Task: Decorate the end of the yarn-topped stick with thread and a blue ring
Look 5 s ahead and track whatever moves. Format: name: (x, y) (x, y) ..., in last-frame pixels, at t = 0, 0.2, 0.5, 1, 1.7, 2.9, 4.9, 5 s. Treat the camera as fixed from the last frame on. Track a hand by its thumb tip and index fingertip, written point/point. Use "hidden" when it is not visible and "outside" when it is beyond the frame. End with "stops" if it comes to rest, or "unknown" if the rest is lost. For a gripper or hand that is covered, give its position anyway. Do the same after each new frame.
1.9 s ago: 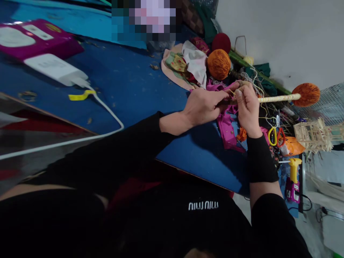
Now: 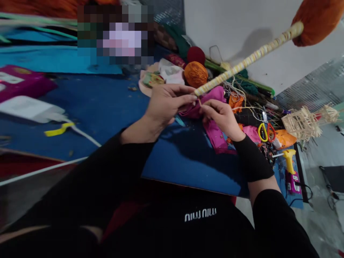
thread-wrapped stick with orange yarn top: (253, 59) (251, 65) (250, 77) (246, 69) (252, 89) (247, 81) (250, 101) (250, 103)
cream thread strand: (200, 102) (205, 102) (212, 105) (219, 105) (231, 91) (209, 108) hidden (216, 101)
left hand: (204, 101)/(196, 92) (204, 100)/(204, 96) (208, 106)/(207, 95) (206, 104)/(202, 86) (198, 93)/(199, 100) (210, 108)/(212, 105) (209, 116)/(208, 119) (209, 117)/(208, 118)
right hand: (202, 103)/(201, 112) (208, 102)/(211, 113) (219, 98)/(216, 113) (234, 89)/(224, 107) (234, 80)/(234, 102) (211, 111)/(212, 119) unknown

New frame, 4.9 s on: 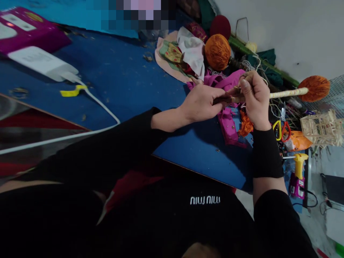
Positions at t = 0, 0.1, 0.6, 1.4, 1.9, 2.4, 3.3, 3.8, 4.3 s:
thread-wrapped stick with orange yarn top: (277, 95) (277, 96) (274, 106) (271, 94) (263, 80) (286, 100) (291, 52) (284, 75) (280, 80)
cream thread strand: hidden (238, 88) (238, 91) (276, 102) (301, 91) (279, 90) (242, 88) (240, 95) (245, 86)
left hand: (226, 104)/(224, 106) (225, 105)/(224, 106) (223, 110)/(228, 104) (223, 93)/(227, 89) (209, 77)/(212, 72) (213, 91)/(215, 81) (229, 86)/(229, 82) (228, 93)/(229, 91) (228, 97)/(227, 94)

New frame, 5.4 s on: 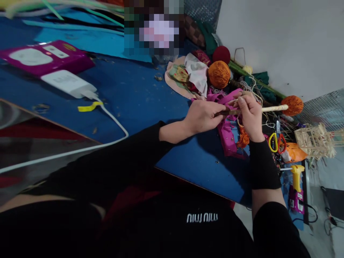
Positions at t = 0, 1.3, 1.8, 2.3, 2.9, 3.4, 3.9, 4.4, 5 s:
thread-wrapped stick with orange yarn top: (263, 109) (271, 109) (284, 58) (277, 73) (269, 89) (266, 101) (259, 108) (256, 105) (248, 96)
cream thread strand: (233, 102) hidden (240, 116) (231, 104) (232, 108) (237, 105) (232, 99) (229, 99) (296, 106)
left hand: (223, 113)/(227, 112) (215, 103)/(216, 98) (215, 90)/(217, 85) unknown

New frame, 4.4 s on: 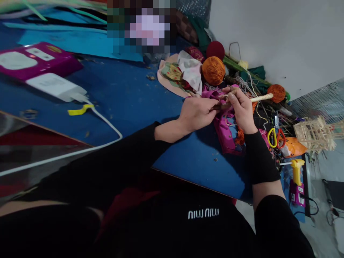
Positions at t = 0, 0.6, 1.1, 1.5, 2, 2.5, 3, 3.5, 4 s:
thread-wrapped stick with orange yarn top: (253, 100) (243, 91) (278, 112) (276, 72) (262, 84) (261, 94) (253, 99) (250, 101) (250, 102)
cream thread strand: (225, 95) (294, 99) (261, 116) (223, 99) (228, 104) (228, 107) (228, 102) (224, 97) (221, 98)
left hand: (215, 108)/(217, 107) (205, 93)/(204, 87) (213, 108)/(213, 103) (217, 96)/(217, 93) (222, 103)/(221, 99) (220, 107)/(220, 107) (220, 110)/(218, 108) (218, 111)/(217, 110) (215, 111)/(215, 111)
right hand: (230, 92)/(224, 100) (323, 103)/(321, 108) (305, 101)/(309, 100) (224, 100)/(225, 98) (232, 101)/(226, 110) (230, 100)/(226, 111) (230, 98)/(228, 107) (228, 95)/(218, 97) (223, 94)/(216, 99)

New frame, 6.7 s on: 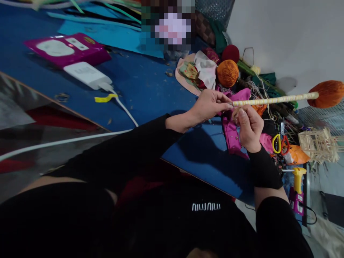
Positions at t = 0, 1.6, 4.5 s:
thread-wrapped stick with orange yarn top: (278, 100) (263, 107) outside
cream thread strand: (238, 110) (241, 102) hidden
left hand: (231, 108)/(232, 107) (229, 111)/(230, 107) (229, 63)/(225, 58)
right hand: (240, 110)/(235, 122) (255, 93)/(249, 104) unknown

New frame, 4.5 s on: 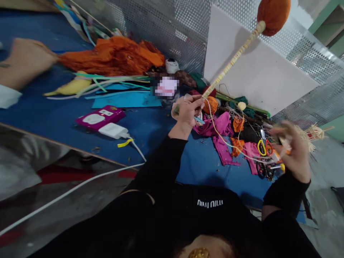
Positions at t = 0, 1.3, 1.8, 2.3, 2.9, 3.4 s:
thread-wrapped stick with orange yarn top: (235, 59) (238, 64) (241, 65) (252, 82) (253, 86) (249, 100)
cream thread strand: hidden (237, 124) (250, 91) (215, 135) (228, 115) (225, 122)
small pale yellow thread ball: (242, 106) (234, 86) (225, 86) (212, 87) stops
left hand: (205, 101)/(202, 98) (207, 103)/(204, 100) (209, 104)/(206, 102) (218, 112)/(215, 110) (221, 115)/(217, 112) (224, 120)/(222, 118)

